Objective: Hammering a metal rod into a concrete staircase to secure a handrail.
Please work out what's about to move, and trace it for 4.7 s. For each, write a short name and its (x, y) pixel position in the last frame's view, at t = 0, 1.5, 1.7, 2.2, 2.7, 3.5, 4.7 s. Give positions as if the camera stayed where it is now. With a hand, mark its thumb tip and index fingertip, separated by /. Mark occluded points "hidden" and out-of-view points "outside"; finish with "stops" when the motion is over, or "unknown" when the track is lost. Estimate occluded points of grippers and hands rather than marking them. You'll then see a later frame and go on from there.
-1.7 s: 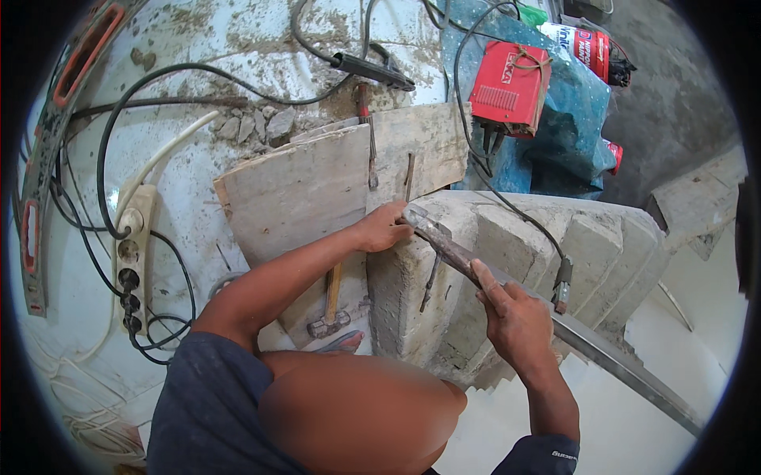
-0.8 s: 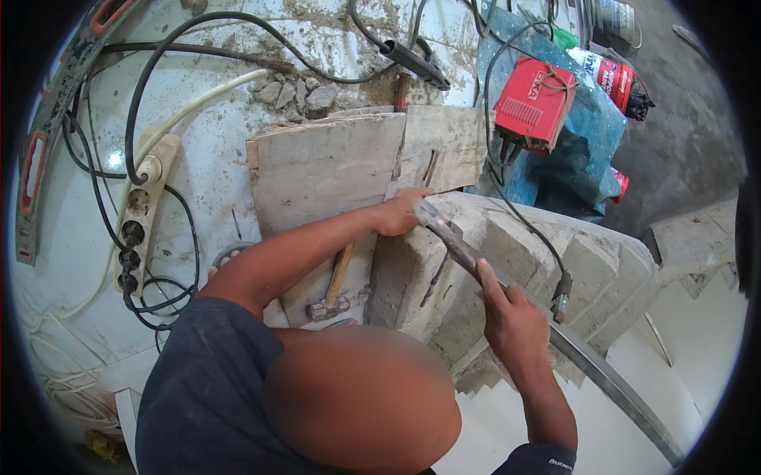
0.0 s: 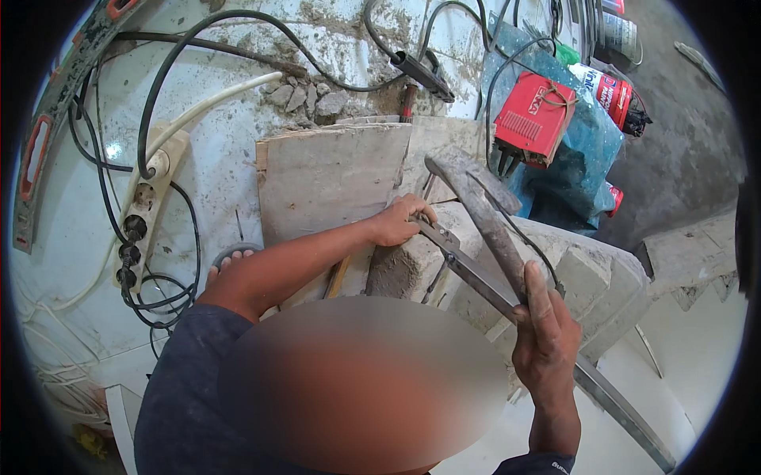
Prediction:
claw hammer: (499, 237) (485, 246) (515, 253) (492, 244) (511, 222) (465, 248) (425, 356)
thin short metal rod: (416, 218) (421, 221) (423, 208) (350, 177) (308, 157) (325, 165) hidden
left hand: (416, 230)/(436, 226) (418, 226)/(439, 226) (421, 217)/(436, 207) (355, 150)/(367, 156) (302, 119)/(322, 129) (326, 122)/(340, 136) (432, 193)/(418, 189)
right hand: (508, 310)/(519, 264) (502, 306)/(507, 264) (511, 311)/(529, 277) (495, 308)/(506, 269) (497, 293)/(518, 250) (489, 284)/(491, 250) (426, 375)/(424, 381)

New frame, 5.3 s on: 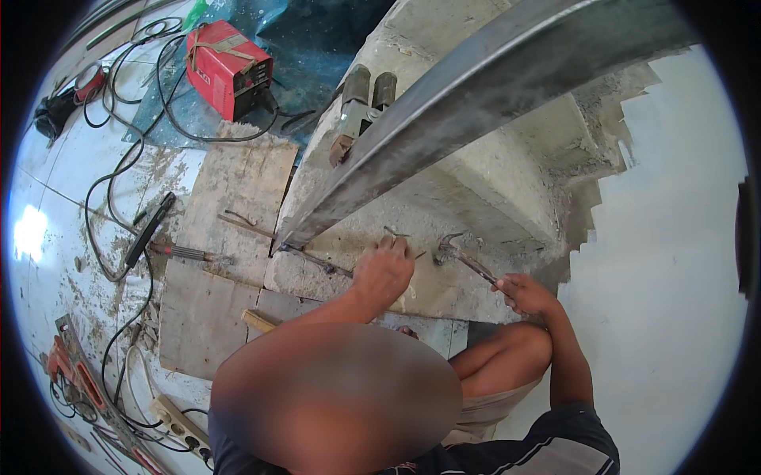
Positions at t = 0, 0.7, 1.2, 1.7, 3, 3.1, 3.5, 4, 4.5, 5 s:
claw hammer: (476, 267) (463, 237) (455, 220) hidden hidden hidden hidden (453, 229) (464, 228) (472, 232)
straight rusty metal rod: hidden hidden hidden hidden hidden hidden hidden hidden (97, 421) (106, 386)
thin short metal rod: (419, 255) (405, 301) hidden hidden outside (137, 474) stops
small bent nail: (395, 233) hidden hidden hidden outside stops
left hand: (410, 265)/(402, 259) (389, 312)/(384, 301) (160, 405)/(159, 401) (129, 464)/(133, 466) outside outside outside outside (122, 423)/(113, 404) (126, 391)/(115, 364)
right hand: (501, 281)/(500, 294) (502, 252)/(503, 261) (517, 238)/(521, 233) (505, 236)/(507, 233) (501, 224)/(503, 224) (504, 219)/(506, 220) (505, 223)/(509, 226) (492, 230)/(496, 231) (490, 229)/(492, 229) (494, 245)/(500, 234)

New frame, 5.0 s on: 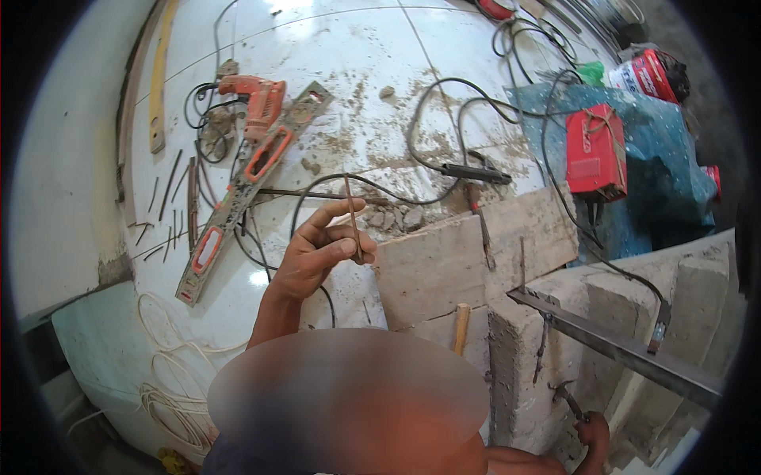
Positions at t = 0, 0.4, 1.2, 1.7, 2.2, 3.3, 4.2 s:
claw hammer: (573, 405) (571, 406) (569, 411) (569, 411) (568, 412) (567, 413) (577, 424)
straight rusty metal rod: (353, 217) (432, 246) (520, 296) (522, 301) (522, 302) (532, 295) (529, 292)
left hand: (348, 238)/(359, 207) (448, 245)/(454, 238) (531, 299)/(539, 294) (531, 304)/(541, 297) (529, 305)/(538, 297) (533, 302)/(538, 298) (525, 312)/(539, 296)
right hand: (574, 424)/(580, 422) (571, 424)/(577, 423) (564, 429)/(573, 431) (565, 430)/(572, 431) (564, 429)/(571, 431) (562, 431)/(570, 431) (575, 450)/(586, 424)

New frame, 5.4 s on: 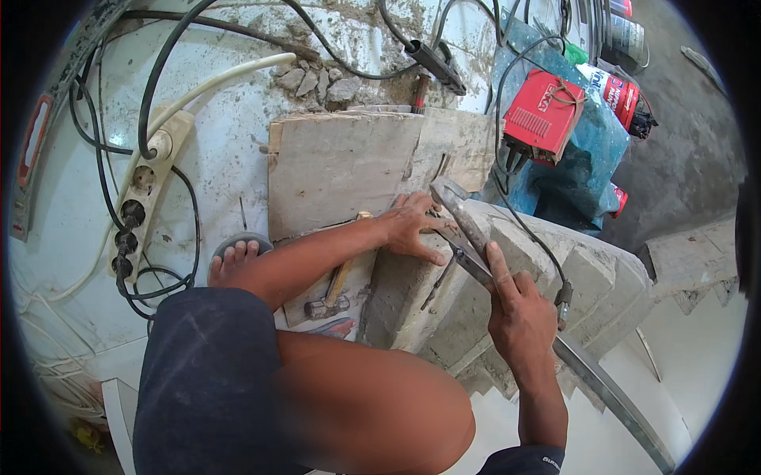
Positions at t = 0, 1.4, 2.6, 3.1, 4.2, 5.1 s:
claw hammer: (471, 232) (469, 217) (466, 233) (471, 229) (477, 215) (449, 217)
left hand: (439, 268)/(447, 229) (435, 272)/(447, 231) (436, 271)/(449, 232) (436, 268)/(450, 228) (354, 282)/(339, 268) (355, 270)/(342, 263)
right hand: (494, 290)/(491, 246) (508, 278)/(490, 227) (501, 273)/(489, 230) (503, 269)/(490, 231) (500, 250)/(488, 204) (488, 245)/(480, 198)

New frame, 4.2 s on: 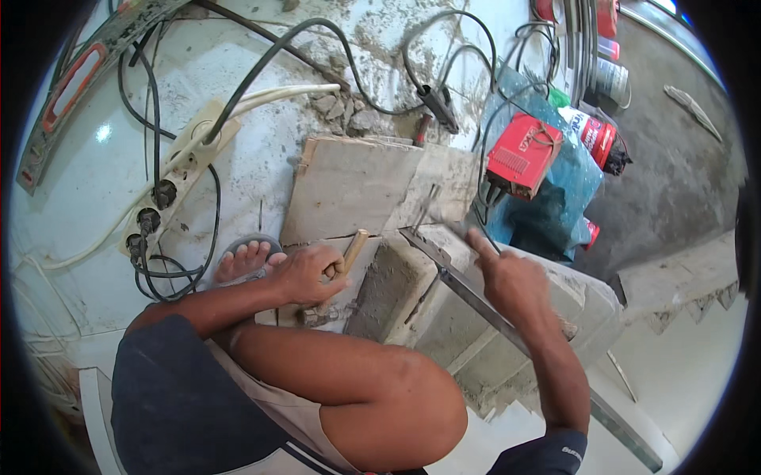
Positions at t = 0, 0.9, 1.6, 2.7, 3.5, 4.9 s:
claw hammer: (458, 233) (436, 232) (448, 187) (507, 224) (504, 194) (468, 198)
left hand: (346, 290)/(332, 277) (347, 280)/(334, 274) (343, 284)/(329, 279) (348, 271)/(335, 268) stops
right hand: (477, 262)/(467, 223) (467, 256)/(462, 217) (478, 252)/(471, 206) (482, 274)/(494, 235) (487, 272)/(502, 225) (481, 291)/(477, 247)

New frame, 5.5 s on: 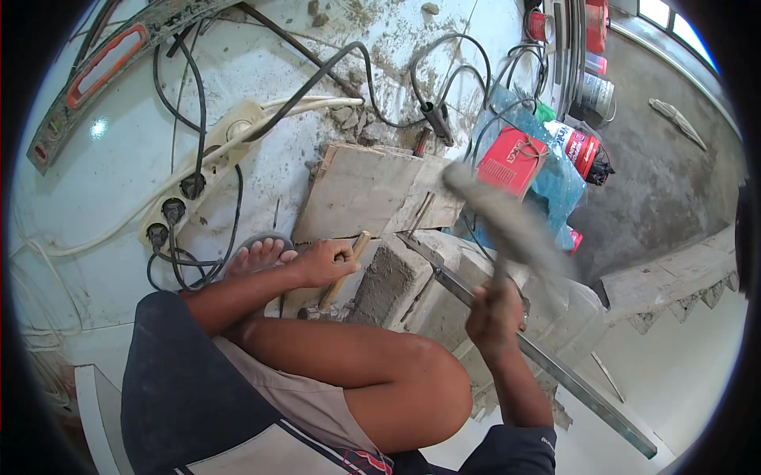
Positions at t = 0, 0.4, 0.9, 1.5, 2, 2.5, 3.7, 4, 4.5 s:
claw hammer: (502, 255) (519, 218) (503, 256) (448, 267) (445, 265) (455, 266) (502, 263) (476, 250) (443, 243)
right hand: (476, 291)/(482, 260) (488, 293)/(509, 263) (473, 296)/(479, 269) (469, 312)/(466, 283) (469, 315)/(466, 283) (470, 304)/(466, 273) (462, 304)/(473, 273) (479, 298)/(479, 268) (473, 309)/(466, 272)

